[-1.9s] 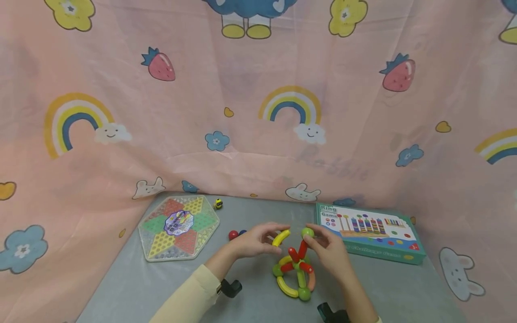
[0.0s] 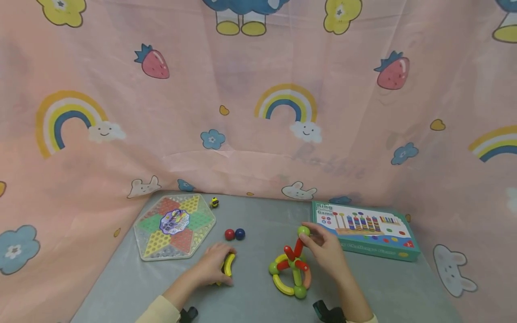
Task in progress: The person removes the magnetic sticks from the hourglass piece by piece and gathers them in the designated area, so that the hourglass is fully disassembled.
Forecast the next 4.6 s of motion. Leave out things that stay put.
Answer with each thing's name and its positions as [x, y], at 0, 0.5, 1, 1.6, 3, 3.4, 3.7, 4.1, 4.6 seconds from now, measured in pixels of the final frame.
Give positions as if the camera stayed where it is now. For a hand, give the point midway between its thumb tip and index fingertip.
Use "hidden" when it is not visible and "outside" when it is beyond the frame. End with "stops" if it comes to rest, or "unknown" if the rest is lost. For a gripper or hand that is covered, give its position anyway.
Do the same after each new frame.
green magnetic ball: [304, 231] [304, 232] [304, 232] [303, 232] [293, 228] [284, 227] [284, 231] [281, 237] [280, 240]
red magnetic stick: [301, 265] [302, 264] [302, 265] [301, 265] [301, 259] [301, 255] [304, 256] stops
red magnetic stick: [298, 248] [298, 247] [299, 247] [299, 248] [292, 244] [286, 242] [288, 245] [288, 249] [289, 252]
red magnetic stick: [289, 253] [289, 253] [290, 253] [289, 253] [286, 252] [285, 254] [290, 258] [295, 261] [297, 263]
red magnetic stick: [283, 266] [283, 265] [283, 265] [282, 266] [281, 266] [281, 267] [283, 273] [290, 278] [293, 279]
left hand: [244, 266] [240, 272] [279, 260] [285, 271] [284, 274] [286, 278] [290, 285] [296, 295] [284, 269]
right hand: [307, 228] [307, 227] [309, 225] [314, 224] [317, 239] [302, 255] stops

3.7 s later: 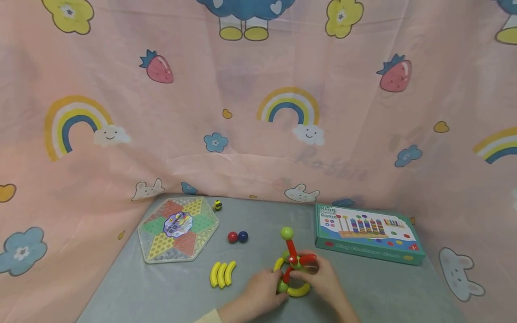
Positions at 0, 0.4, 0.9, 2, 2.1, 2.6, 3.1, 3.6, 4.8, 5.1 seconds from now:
green magnetic ball: [287, 233] [284, 240] [283, 242] [282, 241] [281, 241] [279, 240] [269, 234] [260, 231] [253, 238] [253, 238]
red magnetic stick: [287, 275] [293, 280] stops
left hand: [293, 289] [299, 298] [287, 272] [296, 245] [295, 245] [295, 240] [281, 234] [269, 230] [271, 234] [289, 262]

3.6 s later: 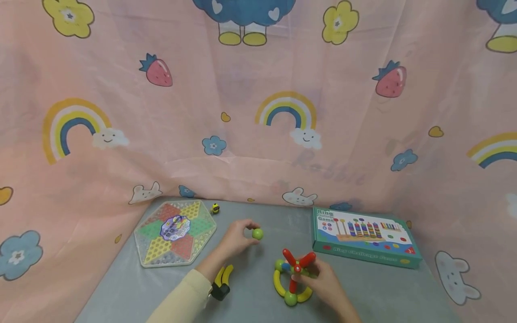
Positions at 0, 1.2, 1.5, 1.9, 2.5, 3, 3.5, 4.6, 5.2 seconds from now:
magnetic hourglass structure: [293, 283] [293, 283] [293, 283] [293, 283] [293, 285] [293, 285] [293, 286] [283, 288] [284, 291]
red magnetic stick: [308, 259] [308, 259] [308, 259] [306, 261] [304, 262] [306, 260] [310, 260] [335, 289] [335, 289]
red magnetic stick: [297, 269] [297, 269] [297, 269] [295, 270] [291, 270] [291, 271] [292, 270] [280, 266] [281, 267]
green magnetic ball: hidden hidden hidden [296, 273] [294, 273] [295, 273] [296, 273] [286, 274] [286, 278]
red magnetic stick: [293, 286] [293, 286] [293, 286] [291, 285] [288, 285] [288, 285] [287, 285] [275, 279] [274, 280]
left hand: [267, 233] [269, 237] [287, 265] [293, 280] [295, 285] [295, 286] [294, 288] [281, 279] [278, 282]
right hand: [300, 265] [300, 265] [301, 264] [301, 267] [308, 259] [311, 257] [316, 256] [340, 283] [325, 262]

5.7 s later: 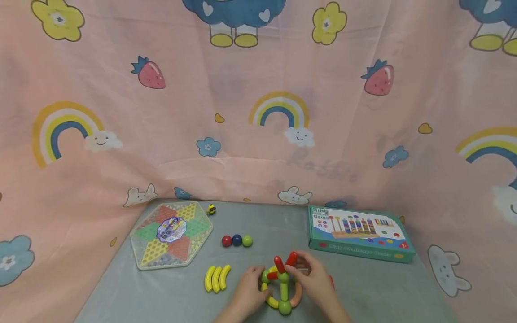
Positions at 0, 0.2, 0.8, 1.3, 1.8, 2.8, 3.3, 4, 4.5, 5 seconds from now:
red magnetic stick: [291, 260] [292, 260] [303, 258] [316, 263] [331, 267] [337, 285] stops
red magnetic stick: [279, 265] [279, 265] [278, 263] [282, 262] [281, 261] [282, 259] [285, 260] [289, 260] [290, 257] [292, 257]
right hand: [294, 257] [294, 260] [305, 256] [322, 261] [336, 265] [345, 279] [340, 263] [302, 259] [292, 256] [296, 256]

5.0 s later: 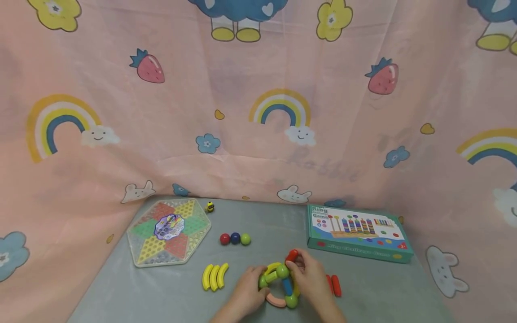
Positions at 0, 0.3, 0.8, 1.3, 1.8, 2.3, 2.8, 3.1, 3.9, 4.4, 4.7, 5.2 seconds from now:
red magnetic stick: [292, 257] [296, 254] [324, 259] [347, 276] [343, 286] stops
green magnetic ball: [283, 271] [283, 271] [284, 269] [284, 269] [283, 269] [283, 269] [283, 269] [285, 270] [285, 270] [283, 267] [281, 259] [268, 236]
left hand: [277, 277] [277, 278] [274, 272] [275, 275] [275, 274] [270, 264] [297, 268] [296, 271] [297, 273] [294, 273] [295, 262] [279, 237]
right hand: [295, 255] [301, 251] [329, 257] [352, 275] [350, 280] [353, 270] [305, 265] [296, 267] stops

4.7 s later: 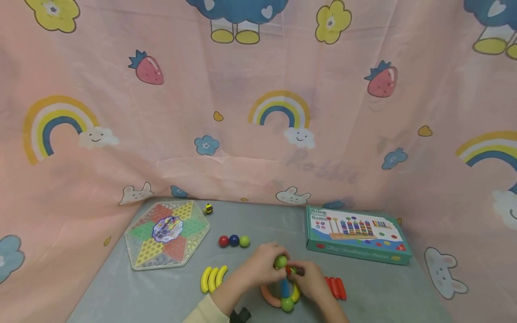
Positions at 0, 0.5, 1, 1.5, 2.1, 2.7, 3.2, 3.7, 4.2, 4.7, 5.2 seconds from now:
green magnetic ball: [280, 262] [267, 239] [257, 239] stops
red magnetic stick: [289, 270] [287, 271] [286, 271] [287, 271] [287, 271] [290, 273] [291, 272] [294, 267] [324, 268] [348, 278] [347, 288]
left hand: [294, 265] [278, 239] [268, 239] [266, 242] [271, 233] [274, 273] [275, 274] [276, 276] [273, 264] [278, 281] [277, 280]
right hand: [294, 269] [294, 271] [294, 270] [294, 270] [294, 271] [298, 274] [294, 273] [298, 265] [329, 265] [353, 274] [353, 281]

